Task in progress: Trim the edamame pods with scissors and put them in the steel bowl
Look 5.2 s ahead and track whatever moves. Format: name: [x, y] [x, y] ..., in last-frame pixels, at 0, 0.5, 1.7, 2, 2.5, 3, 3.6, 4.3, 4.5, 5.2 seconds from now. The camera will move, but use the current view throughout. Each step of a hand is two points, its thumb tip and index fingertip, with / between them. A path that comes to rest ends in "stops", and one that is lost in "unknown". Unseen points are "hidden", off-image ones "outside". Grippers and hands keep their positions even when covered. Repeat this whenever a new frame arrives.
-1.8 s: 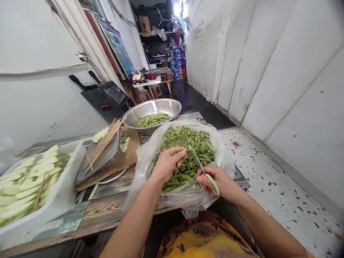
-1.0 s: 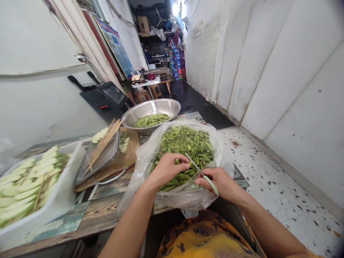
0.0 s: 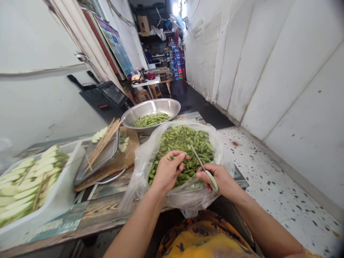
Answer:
scissors with pale green handles: [204, 170] [209, 167] [204, 171] [204, 170] [203, 173] [213, 165] [218, 164] [208, 169] [206, 171] [204, 173]
handful of green edamame pods: [174, 158] [188, 157] [177, 157] [177, 158] [181, 164] [181, 161] [181, 161] [181, 160] [181, 160] [181, 164]
left hand: [186, 154]/[183, 155] [192, 158]/[192, 157] [191, 156]/[190, 154] [191, 153]/[190, 153] [192, 161]/[194, 165] [188, 152]/[187, 155] [201, 157]/[201, 159] [193, 160]/[192, 160] [194, 161]/[193, 161] [192, 166]/[187, 170]
right hand: [196, 173]/[200, 179] [201, 170]/[200, 173] [196, 175]/[199, 180] [196, 174]/[200, 181] [195, 179]/[197, 181] [204, 167]/[204, 171] [210, 165]/[210, 170] [200, 174]/[204, 179] [199, 177]/[206, 182] [196, 181]/[207, 187]

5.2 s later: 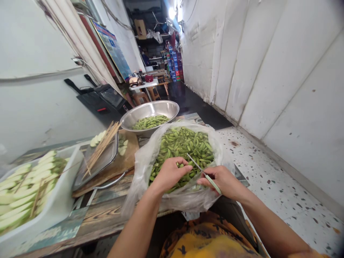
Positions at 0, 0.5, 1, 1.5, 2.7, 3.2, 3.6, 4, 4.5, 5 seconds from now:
scissors with pale green handles: [204, 173] [202, 173] [208, 167] [216, 164] [206, 167] [203, 171] [204, 172] [217, 170] [219, 167] [202, 176]
handful of green edamame pods: [181, 166] [175, 160] [172, 164] [197, 151] [175, 154] [181, 158] [148, 153] hidden hidden hidden
left hand: [192, 167]/[188, 171] [189, 159]/[185, 161] [177, 155]/[176, 156] [201, 153]/[199, 149] [189, 151]/[185, 157] [195, 156]/[191, 160] [167, 144]/[165, 142] [165, 103]/[156, 90] [201, 147]/[203, 146] [191, 164]/[190, 163]
right hand: [196, 182]/[207, 188] [194, 178]/[195, 180] [201, 171]/[202, 176] [209, 167]/[207, 170] [198, 173]/[199, 176] [194, 176]/[199, 181] [196, 178]/[199, 182] [208, 173]/[206, 176] [211, 170]/[208, 173] [195, 180]/[192, 184]

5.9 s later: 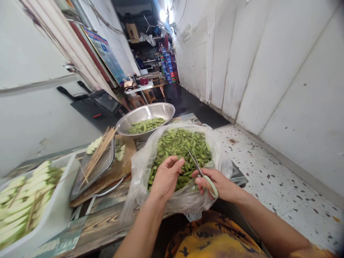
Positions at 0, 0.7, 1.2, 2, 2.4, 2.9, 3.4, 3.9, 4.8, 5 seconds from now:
scissors with pale green handles: [203, 175] [206, 169] [210, 166] [203, 170] [202, 172] [202, 170] [214, 163] [209, 168] [204, 170] [203, 171]
handful of green edamame pods: [179, 163] [177, 159] [178, 160] [180, 163] [178, 155] [182, 158] [185, 154] [187, 150] [178, 157] [180, 159]
left hand: [184, 159]/[179, 160] [179, 155]/[177, 153] [193, 148]/[192, 148] [192, 162]/[192, 163] [184, 152]/[182, 158] [189, 156]/[186, 159] [194, 148]/[192, 151] [190, 147]/[191, 153] [189, 157]/[186, 158] [192, 157]/[185, 158]
right hand: [194, 179]/[193, 180] [197, 173]/[199, 178] [203, 167]/[200, 171] [194, 175]/[200, 180] [193, 174]/[193, 179] [193, 173]/[202, 182] [207, 162]/[203, 169] [201, 171]/[201, 176] [196, 174]/[197, 178] [194, 175]/[196, 179]

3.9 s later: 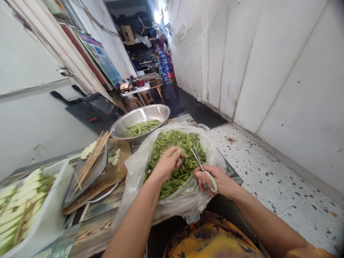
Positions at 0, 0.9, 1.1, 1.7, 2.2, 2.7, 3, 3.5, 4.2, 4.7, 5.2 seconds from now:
scissors with pale green handles: [203, 170] [198, 171] [197, 173] [201, 167] [202, 169] [197, 172] [196, 174] [196, 173] [195, 174] [194, 178] [197, 174]
handful of green edamame pods: [181, 152] [171, 159] [173, 162] [163, 159] [174, 152] [175, 158] [176, 159] [175, 164] [174, 161] [172, 158] [170, 159]
left hand: [184, 149]/[185, 155] [182, 159]/[179, 160] [185, 159]/[179, 160] [168, 146]/[165, 154] [179, 154]/[176, 156] [184, 160]/[181, 166] [185, 160]/[180, 166] [187, 163]/[181, 171] [184, 158]/[183, 161] [182, 159]/[181, 159] [180, 158]/[177, 159]
right hand: [195, 173]/[195, 177] [189, 176]/[191, 179] [187, 178]/[190, 181] [193, 170]/[192, 175] [194, 172]/[195, 178] [188, 175]/[190, 181] [187, 180]/[192, 185] [187, 178]/[194, 185] [186, 180]/[190, 184] [185, 185]/[188, 187] [188, 181]/[188, 181]

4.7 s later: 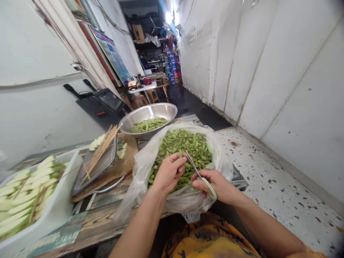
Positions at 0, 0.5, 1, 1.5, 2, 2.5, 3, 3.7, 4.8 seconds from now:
scissors with pale green handles: [200, 177] [203, 174] [202, 174] [207, 174] [206, 173] [203, 177] [204, 175] [201, 176] [207, 172]
handful of green edamame pods: [180, 156] [178, 156] [174, 160] [137, 112] hidden hidden hidden hidden hidden
handful of green edamame pods: hidden hidden hidden hidden hidden [184, 168] [183, 169] [180, 162] [179, 156]
left hand: [190, 158]/[188, 158] [188, 157]/[184, 157] [189, 159]/[183, 163] [141, 91]/[126, 87] [185, 167]/[187, 164] [188, 169]/[188, 167] [188, 169]/[189, 166] [184, 162]/[180, 163] [184, 158]/[185, 157]
right hand: [192, 183]/[193, 186] [194, 180]/[194, 180] [193, 180]/[200, 186] [200, 178]/[199, 182] [199, 175]/[198, 180] [194, 183]/[195, 183] [195, 181]/[201, 187] [193, 181]/[192, 183] [199, 174]/[197, 178]

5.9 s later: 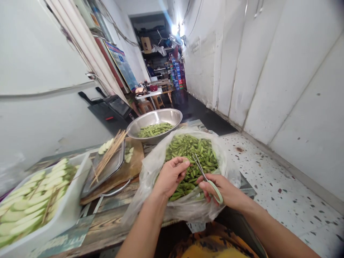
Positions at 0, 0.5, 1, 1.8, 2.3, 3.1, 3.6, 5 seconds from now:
scissors with pale green handles: [206, 179] [205, 179] [211, 178] [208, 183] [210, 180] [210, 179] [214, 178] [208, 183]
handful of green edamame pods: [181, 162] [185, 171] [179, 155] [186, 167] [184, 166] [186, 163] [187, 159] [194, 179]
left hand: [192, 162]/[188, 163] [194, 164]/[189, 170] [187, 155]/[187, 153] [194, 166]/[193, 165] [194, 165]/[192, 164] [190, 164]/[187, 160] [189, 161]/[190, 158] [201, 172]/[194, 181]
right hand: [199, 183]/[198, 187] [198, 181]/[207, 193] [203, 179]/[204, 186] [200, 186]/[201, 190] [200, 185]/[203, 190] [201, 183]/[205, 190] [206, 179]/[206, 185] [200, 188]/[205, 195]

